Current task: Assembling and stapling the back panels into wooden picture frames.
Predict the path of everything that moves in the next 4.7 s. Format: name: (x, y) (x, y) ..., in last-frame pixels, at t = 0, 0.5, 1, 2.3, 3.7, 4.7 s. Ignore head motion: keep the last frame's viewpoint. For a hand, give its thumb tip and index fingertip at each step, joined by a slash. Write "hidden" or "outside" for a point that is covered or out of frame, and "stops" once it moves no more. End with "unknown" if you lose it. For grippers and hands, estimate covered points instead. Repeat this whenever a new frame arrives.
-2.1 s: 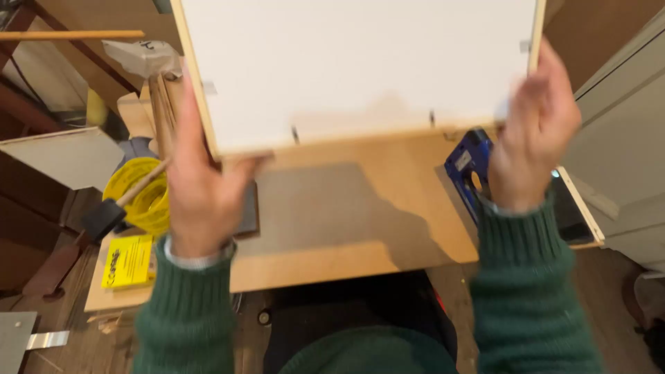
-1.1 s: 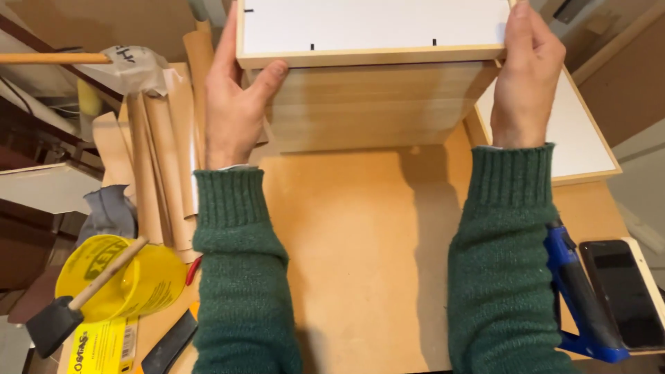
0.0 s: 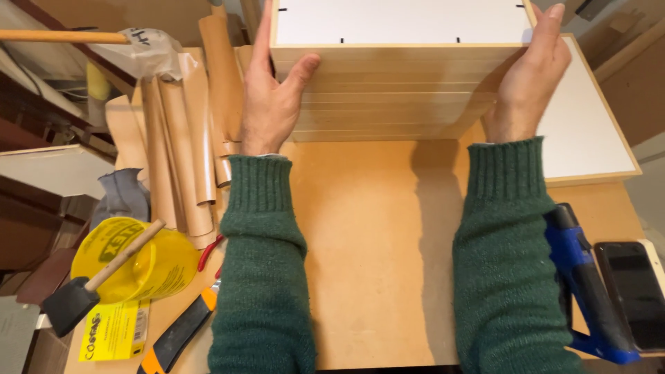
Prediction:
wooden picture frame with white back panel: (400, 6) (405, 2) (402, 9) (420, 2) hidden hidden
wooden picture frame with white back panel: (572, 110) (572, 110) (572, 110) (572, 110) outside (391, 265)
left hand: (321, 59)/outside (325, 57)/(272, 3) (324, 57)/(272, 5) (532, 185)/(513, 145) (656, 366)/(599, 218) outside/(326, 303)
right hand: (560, 17)/(515, 9) (567, 54)/(537, 16) (557, 55)/(534, 18) outside/(647, 101) outside (435, 373)/(461, 293)

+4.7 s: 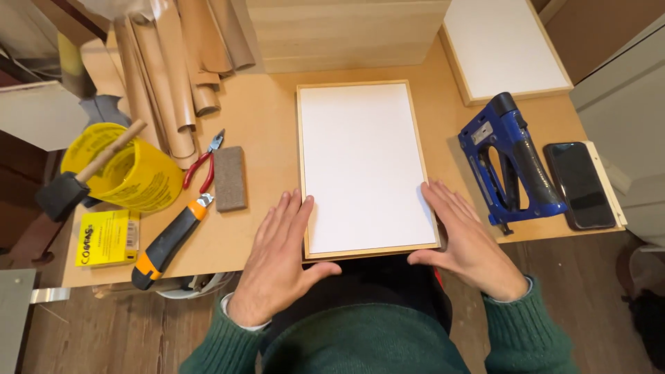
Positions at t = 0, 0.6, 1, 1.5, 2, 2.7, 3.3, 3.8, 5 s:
wooden picture frame with white back panel: (364, 164) (363, 134) (368, 136) stops
blue staple gun: (509, 164) (509, 164) (509, 164) (498, 151) (388, 97) (298, 83) (309, 92) (316, 94) (404, 95)
left hand: (338, 262)/(305, 194) (340, 222)/(306, 173) (377, 232)/(373, 202) (365, 224)/(375, 202) (372, 220)/(361, 200) (369, 224)/(334, 184) (365, 225)/(333, 183) (368, 224)/(333, 181) (376, 225)/(363, 201)
right hand: (408, 253)/(428, 182) (422, 217)/(438, 174) (542, 163)/(569, 146) (506, 162)/(535, 177) (422, 101)/(414, 111) (326, 60)/(330, 80) (326, 60)/(331, 84) (325, 64)/(330, 86) (410, 72)/(407, 95)

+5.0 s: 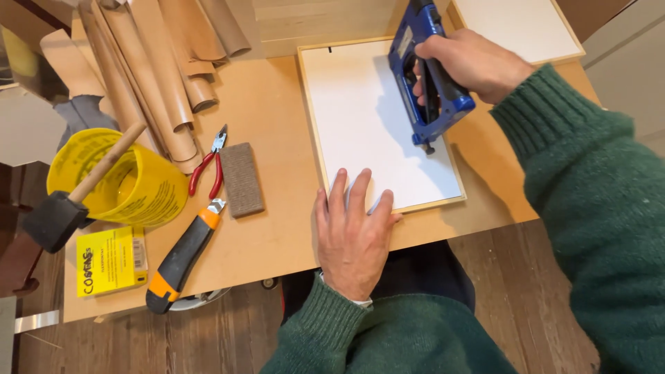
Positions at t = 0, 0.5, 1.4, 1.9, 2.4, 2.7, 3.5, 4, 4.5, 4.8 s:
wooden picture frame with white back panel: (376, 123) (376, 123) (376, 123) (376, 123) (376, 123) (376, 123) (376, 131) (359, 248) (382, 336) (409, 369)
blue staple gun: (428, 75) (414, 61) (416, 64) (548, 122) (561, 142) (554, 141) stops
left hand: (400, 217)/(384, 193) (396, 215)/(382, 191) (396, 215)/(383, 191) (397, 215)/(383, 192) (401, 214)/(387, 190) (367, 197)/(327, 160) (341, 157)/(300, 135) (270, 256)/(221, 179) (299, 328)/(282, 234) (325, 335)/(323, 237)
right hand: (424, 49)/(418, 75) (407, 32)/(407, 58) (407, 36)/(408, 61) (550, 97)/(535, 124) (560, 120)/(548, 140) (612, 104)/(646, 72) (445, 171)/(448, 132) (445, 349)/(417, 301) unknown

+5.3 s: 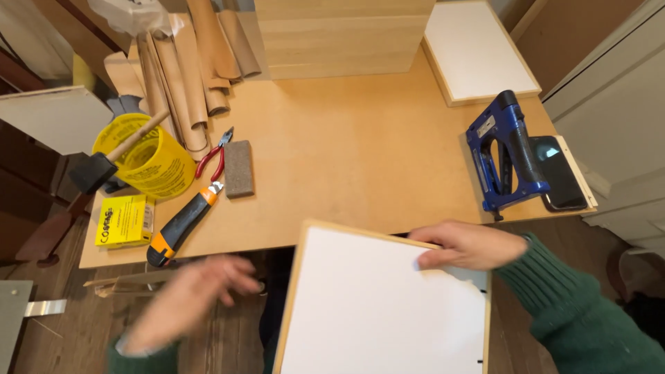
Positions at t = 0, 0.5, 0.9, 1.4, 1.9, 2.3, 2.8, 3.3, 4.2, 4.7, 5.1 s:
wooden picture frame with white back panel: (384, 317) (412, 260) (366, 171) (360, 151) (360, 148) (361, 146) (359, 134) (356, 140) stops
blue staple gun: (505, 154) (505, 154) (505, 154) (505, 154) (505, 154) (505, 154) (505, 154) (505, 154) (345, 100) (337, 92) (334, 91)
left hand: (234, 272)/(254, 270) (352, 304)/(361, 302) (312, 165)/(297, 150) (325, 144)/(295, 130) (329, 152)/(294, 134) (347, 228)/(308, 166) (348, 209)/(307, 161) (390, 237)/(383, 218) (377, 234)/(371, 213) stops
right hand: (415, 269)/(411, 266) (463, 240)/(451, 242) (421, 169)/(410, 154) (404, 148)/(410, 132) (401, 155)/(415, 134) (403, 216)/(423, 157) (401, 201)/(420, 151) (518, 126)/(543, 107) (341, 89)/(340, 104) (324, 69)/(329, 88) (323, 70)/(328, 89)

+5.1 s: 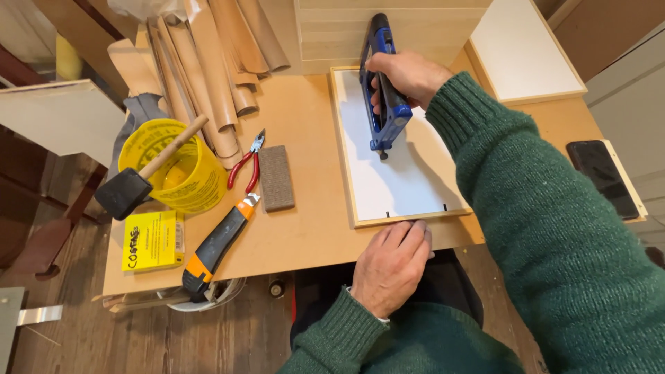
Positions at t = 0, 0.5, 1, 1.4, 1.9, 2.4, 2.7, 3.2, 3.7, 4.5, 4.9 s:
blue staple gun: (383, 87) (381, 88) (381, 87) (444, 90) (440, 91) (435, 88) (435, 88) (445, 95) (538, 130) (539, 152) (542, 143)
gray-brown sanding block: (276, 179) (276, 179) (276, 179) (276, 179) (276, 179) (276, 179) (276, 179) (276, 179) (276, 179) (323, 107) (333, 101)
left hand: (428, 252)/(422, 230) (431, 248)/(427, 221) (425, 248)/(428, 221) (428, 251)/(429, 223) (431, 251)/(432, 223) (431, 249)/(431, 222) (433, 249)/(433, 221) (433, 255)/(433, 224) (412, 244)/(406, 214) (325, 136)/(329, 116) (334, 144)/(325, 124)
right hand: (372, 62)/(374, 83) (370, 65)/(373, 84) (371, 66)/(374, 82) (441, 64)/(433, 89) (434, 69)/(431, 90) (430, 64)/(427, 85) (430, 64)/(427, 86) (444, 68)/(439, 91) (534, 108)/(525, 131) (537, 130)/(531, 152) (536, 123)/(534, 143)

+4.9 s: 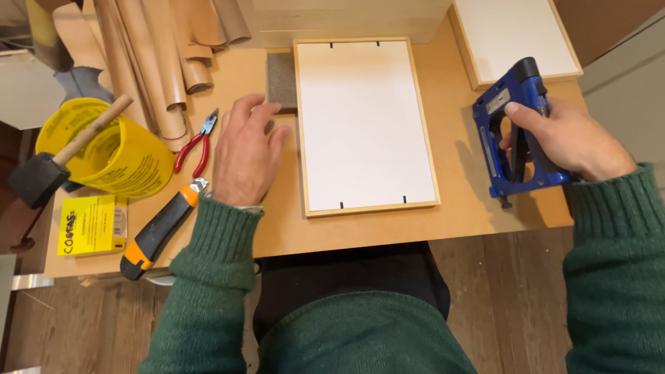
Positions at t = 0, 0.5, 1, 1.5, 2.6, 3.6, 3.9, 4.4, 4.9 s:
wooden picture frame with white back panel: (364, 124) (364, 124) (364, 124) (360, 142) (355, 112) (354, 95) stops
blue staple gun: (519, 131) (518, 122) (518, 122) (518, 122) (518, 122) (520, 134) (512, 119) (331, 69) (313, 67)
gray-brown sanding block: (282, 82) (280, 78) (218, 88) (215, 100) stops
red-handled pliers: (199, 141) (199, 141) (189, 119) (195, 138) stops
left hand: (284, 131)/(275, 108) (284, 104)/(286, 79) (272, 128)/(238, 96) (310, 130)/(277, 99) (290, 183)/(254, 129) (360, 155)/(340, 171) (354, 152)/(336, 168) (312, 149)/(284, 119) (311, 156)/(248, 95)
right hand: (512, 109)/(513, 130) (463, 163)/(481, 137) (420, 210)/(434, 175) (398, 213)/(409, 175) (429, 169)/(446, 141) (523, 115)/(558, 106) (507, 104)/(495, 121) (324, 53)/(326, 73) (300, 41)/(305, 64)

